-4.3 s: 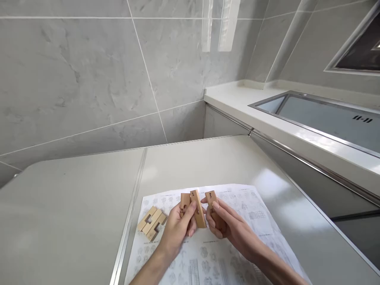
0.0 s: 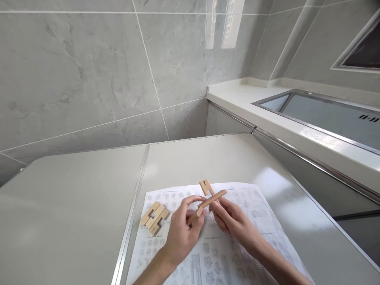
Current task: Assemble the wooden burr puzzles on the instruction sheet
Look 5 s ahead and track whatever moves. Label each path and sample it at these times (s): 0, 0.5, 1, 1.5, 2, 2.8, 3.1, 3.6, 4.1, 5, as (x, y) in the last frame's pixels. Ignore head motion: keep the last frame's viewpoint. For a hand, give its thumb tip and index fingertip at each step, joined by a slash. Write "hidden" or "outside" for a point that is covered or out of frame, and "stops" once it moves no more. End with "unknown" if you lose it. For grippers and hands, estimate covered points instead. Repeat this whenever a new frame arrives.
dark wooden slotted slat: (195, 216) (191, 201) (202, 205) (200, 205) (202, 206) (201, 205) (203, 207) (204, 209) (205, 209) (206, 211)
dark wooden notched slat: (213, 199) (215, 196) (216, 197) (213, 199) (214, 199) (215, 200) (214, 200) (214, 199) (214, 199) (205, 214)
dark wooden slat with black mark: (211, 193) (213, 192) (209, 196) (207, 200) (208, 200) (208, 200) (208, 200) (207, 199) (207, 199) (205, 208)
left hand: (205, 211)/(204, 202) (188, 194)/(200, 195) (200, 202)/(209, 201) (198, 200)/(207, 201) (200, 202)/(208, 204) (200, 201)/(206, 204) (201, 203)/(207, 207) (199, 203)/(208, 209) (199, 204)/(206, 209) (194, 206)/(200, 201)
right hand: (212, 202)/(216, 218) (215, 196)/(216, 212) (214, 198)/(219, 215) (213, 202)/(217, 219) (213, 202)/(218, 220) (211, 203)/(217, 221) (211, 202)/(215, 220) (212, 203)/(216, 219) (212, 204)/(215, 221) (210, 213)/(217, 229)

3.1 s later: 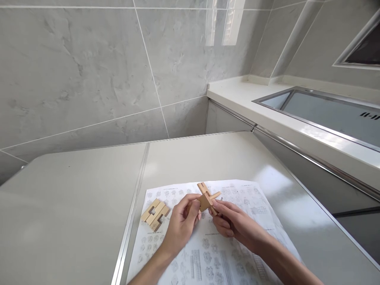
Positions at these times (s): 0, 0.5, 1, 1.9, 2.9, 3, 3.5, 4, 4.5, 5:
dark wooden slotted slat: (202, 203) (203, 205) (204, 205) (205, 207) (211, 218) (213, 221) (209, 215) (209, 207) (209, 210) (213, 187)
dark wooden notched slat: (214, 196) (213, 196) (214, 196) (205, 210) (206, 221) (206, 223) (206, 215) (209, 209) (205, 214) (210, 185)
dark wooden slat with black mark: (207, 197) (206, 196) (206, 196) (205, 204) (209, 211) (210, 212) (207, 210) (206, 201) (205, 208) (214, 196)
left hand: (200, 200)/(207, 204) (199, 199)/(208, 206) (199, 201)/(205, 206) (193, 202)/(200, 198) (201, 212)/(197, 221) (201, 212)/(199, 221) (197, 208)/(196, 219) (200, 205)/(199, 213) (198, 201)/(199, 211) (194, 192)/(197, 191)
right hand: (211, 199)/(215, 216) (211, 199)/(215, 216) (211, 201)/(215, 217) (210, 209)/(216, 225) (215, 229)/(216, 249) (215, 232)/(215, 251) (212, 221)/(213, 245) (211, 208)/(219, 231) (210, 219)/(214, 237) (217, 199)/(219, 212)

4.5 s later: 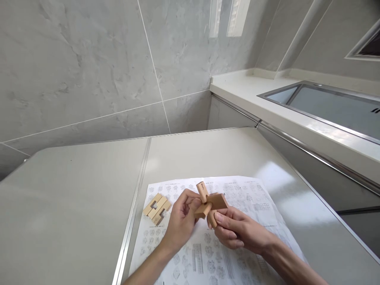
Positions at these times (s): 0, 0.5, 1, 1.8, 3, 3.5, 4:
dark wooden slotted slat: (211, 205) (215, 182) (244, 171) (246, 173) stops
dark wooden notched slat: (207, 209) (212, 180) (243, 170) (245, 174) stops
dark wooden slat with black mark: (207, 203) (216, 191) (243, 170) (247, 175) stops
pale wooden notched block: (153, 204) (153, 204) (153, 204) (153, 204) (180, 219) (189, 220) (192, 228)
pale wooden notched block: (157, 207) (157, 207) (157, 207) (157, 207) (190, 217) (186, 215) (180, 211)
pale wooden notched block with stamp: (162, 212) (162, 212) (162, 212) (162, 212) (199, 212) (197, 214) (193, 218)
left hand: (200, 196)/(200, 206) (195, 187)/(199, 186) (205, 195)/(206, 195) (203, 214)/(210, 213) (187, 232)/(184, 208) (198, 235)/(188, 202) (201, 251)/(195, 212)
right hand: (212, 214)/(216, 232) (220, 194)/(221, 207) (244, 174)/(244, 177) (227, 183)/(235, 196) (201, 225)/(203, 218) (205, 218)/(198, 209) (202, 223)/(197, 217)

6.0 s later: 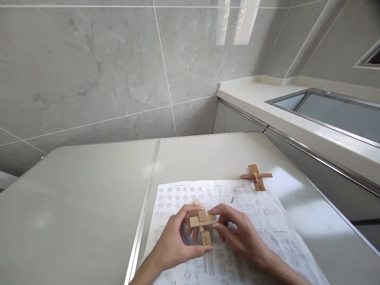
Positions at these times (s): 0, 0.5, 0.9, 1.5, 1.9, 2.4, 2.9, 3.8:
pale wooden notched block: (204, 228) (204, 229) (187, 206) (192, 209) (196, 212) (199, 221) (203, 225) (210, 211)
pale wooden notched block: (198, 205) (198, 205) (198, 205) (210, 211) (210, 210) (208, 217) (212, 221) (215, 206)
pale wooden notched block with stamp: (202, 220) (203, 221) (185, 201) (190, 203) (193, 206) (195, 213) (198, 220) (207, 207)
left hand: (214, 251)/(205, 215) (216, 252)/(206, 216) (198, 216)/(185, 194) (202, 220)/(190, 197) (205, 225)/(194, 200) (207, 235)/(200, 207) (210, 239)/(207, 212) (207, 235)/(198, 199)
right hand: (214, 223)/(209, 219) (215, 224)/(209, 220) (211, 225)/(204, 213) (214, 217)/(209, 208) (214, 213)/(211, 210) (212, 222)/(207, 216) (210, 230)/(206, 228) (218, 205)/(218, 225)

